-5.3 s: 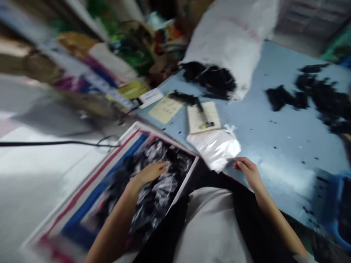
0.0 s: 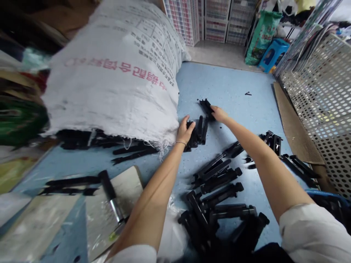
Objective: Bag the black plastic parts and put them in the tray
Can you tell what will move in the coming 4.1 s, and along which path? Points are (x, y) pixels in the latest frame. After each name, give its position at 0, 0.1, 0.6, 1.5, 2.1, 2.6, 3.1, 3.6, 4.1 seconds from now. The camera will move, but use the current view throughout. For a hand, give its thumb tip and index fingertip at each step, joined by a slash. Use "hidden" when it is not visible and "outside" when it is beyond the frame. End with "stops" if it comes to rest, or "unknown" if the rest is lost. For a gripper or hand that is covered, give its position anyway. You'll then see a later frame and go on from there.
black plastic part: hidden hidden hidden (249, 200) (249, 200) (249, 200) (249, 235) outside outside
black plastic part: (192, 136) (191, 137) (192, 149) stops
black plastic part: (207, 110) (206, 117) (227, 163) hidden hidden hidden hidden hidden hidden
left hand: (194, 123)/(189, 116) (194, 122)/(190, 116) (219, 190)/(220, 161) outside/(231, 234) outside outside/(218, 233) outside/(241, 225) outside outside/(202, 243)
right hand: (213, 113)/(207, 106) (215, 120)/(207, 114) (238, 168)/(228, 160) outside outside outside (256, 238)/(248, 236) outside outside

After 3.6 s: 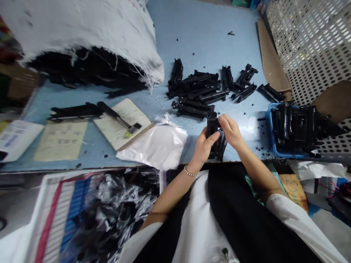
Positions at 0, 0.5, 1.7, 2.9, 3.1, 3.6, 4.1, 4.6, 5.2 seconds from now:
black plastic part: (213, 134) (193, 134) hidden (220, 138) stops
black plastic part: hidden hidden (190, 125) (212, 138) stops
black plastic part: hidden hidden hidden (188, 111) (185, 129) (186, 136) (181, 138) (198, 144) (201, 140)
black plastic part: hidden hidden hidden hidden hidden hidden (212, 98) (213, 96) (198, 137)
left hand: (218, 132)/(216, 131) (200, 130)/(191, 124) (194, 122)/(196, 121) (193, 130)/(188, 122) (183, 125)/(189, 120) (189, 125)/(192, 127) (182, 130)/(176, 125) (196, 135)/(192, 127) (207, 137)/(202, 133)
right hand: (223, 119)/(220, 129) (203, 143)/(206, 152) (207, 142)/(201, 136) (197, 115)/(196, 120) (199, 124)/(202, 133) (197, 145)/(196, 141) (196, 127)/(196, 124) (218, 98)/(216, 93) (202, 126)/(207, 121)

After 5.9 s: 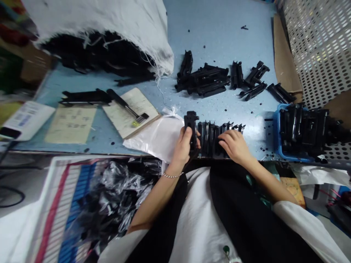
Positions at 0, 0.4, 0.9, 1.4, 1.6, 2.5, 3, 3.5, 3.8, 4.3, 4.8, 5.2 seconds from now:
black plastic part: (205, 139) (205, 139) (205, 139) (205, 139) (205, 139) (205, 139) (205, 139) (202, 129) (194, 120) (182, 152) (136, 150) hidden
black plastic part: (191, 131) (196, 139) (203, 128) (167, 123) (168, 124) (99, 165) (74, 172) hidden hidden hidden hidden hidden
clear plastic bag: hidden hidden (168, 135) (162, 140) (161, 140) (112, 159) (81, 172) hidden hidden hidden hidden hidden
clear plastic bag: hidden hidden hidden hidden hidden hidden (156, 139) (157, 136) (159, 138) (152, 140) (120, 152) (82, 180)
left hand: (191, 125)/(197, 132) (195, 126)/(206, 136) (179, 143)/(178, 144) (167, 139)/(169, 140) (156, 144)/(165, 138) (141, 172)/(144, 161) (90, 166)/(83, 166) (179, 141)/(179, 144) (171, 137)/(171, 139) (157, 143)/(162, 128) (158, 177)/(162, 163) (123, 157)/(121, 150)
right hand: (219, 143)/(217, 137) (230, 133)/(225, 124) (209, 146)/(208, 134) (181, 131)/(178, 135) (179, 134)/(179, 135) (170, 175)/(162, 163) (182, 155)/(177, 152) (210, 120)/(205, 118) (193, 132)/(190, 132) (189, 156)/(188, 163) (184, 155)/(177, 151) (221, 128)/(219, 126)

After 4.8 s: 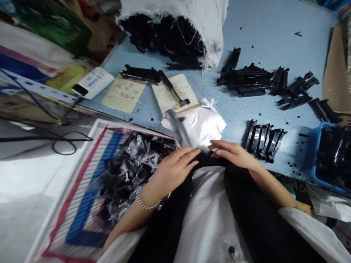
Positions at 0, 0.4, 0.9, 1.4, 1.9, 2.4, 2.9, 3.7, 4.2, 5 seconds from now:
black plastic part: (264, 141) (264, 141) (264, 141) (264, 141) (264, 141) (264, 141) (245, 136) (230, 135) (219, 135) (121, 144)
black plastic part: (252, 137) (252, 137) (249, 134) (225, 146) (219, 135) (141, 147) hidden hidden hidden hidden
clear plastic bag: (183, 130) (135, 145) hidden hidden hidden hidden hidden hidden hidden hidden
clear plastic bag: hidden (198, 126) (201, 127) (203, 128) (214, 133) (141, 149) hidden hidden hidden hidden
clear plastic bag: hidden hidden hidden hidden hidden (199, 127) (200, 126) (202, 129) (205, 128) (122, 144)
left hand: (193, 162)/(200, 150) (162, 135)/(161, 128) (207, 132)/(206, 134) (200, 132)/(208, 130) (211, 153)/(228, 140) (140, 148)/(141, 143) (213, 134)/(210, 134) (198, 130)/(207, 120) (205, 143)/(218, 128) (134, 143)/(128, 142)
right hand: (219, 148)/(212, 143) (255, 132)/(252, 129) (250, 140)/(251, 130) (230, 152)/(226, 147) (221, 143)/(219, 143) (252, 140)/(242, 134) (255, 133)/(247, 127) (230, 145)/(225, 148) (220, 140)/(217, 144) (225, 138)/(220, 132)

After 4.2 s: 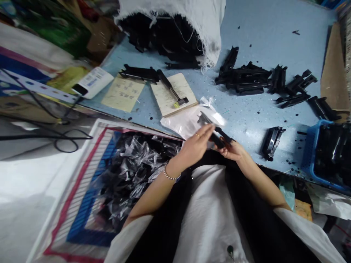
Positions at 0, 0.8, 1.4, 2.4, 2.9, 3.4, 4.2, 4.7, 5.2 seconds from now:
black plastic part: (272, 143) (272, 143) (272, 143) (268, 138) (231, 134) (133, 152) hidden hidden hidden
black plastic part: (217, 133) (120, 142) hidden hidden hidden hidden hidden hidden hidden
black plastic part: hidden hidden hidden hidden hidden hidden (246, 97) (239, 111) (241, 129)
clear plastic bag: (203, 126) (121, 142) hidden hidden hidden hidden hidden hidden hidden
clear plastic bag: hidden (200, 125) (201, 124) (206, 125) (226, 130) (137, 152) hidden hidden hidden
left hand: (204, 141)/(216, 126) (134, 141)/(127, 141) (221, 133)/(222, 134) (222, 135)/(226, 131) (229, 156)/(242, 142) (141, 144)/(140, 145) (182, 125)/(181, 120) (245, 110)/(243, 110) (250, 127)/(247, 129)
right hand: (218, 138)/(216, 143) (224, 136)/(219, 131) (234, 131)/(232, 131) (261, 149)/(255, 149) (230, 145)/(232, 148) (224, 144)/(221, 141) (250, 102)/(251, 94) (252, 122)/(248, 113) (258, 125)/(250, 131)

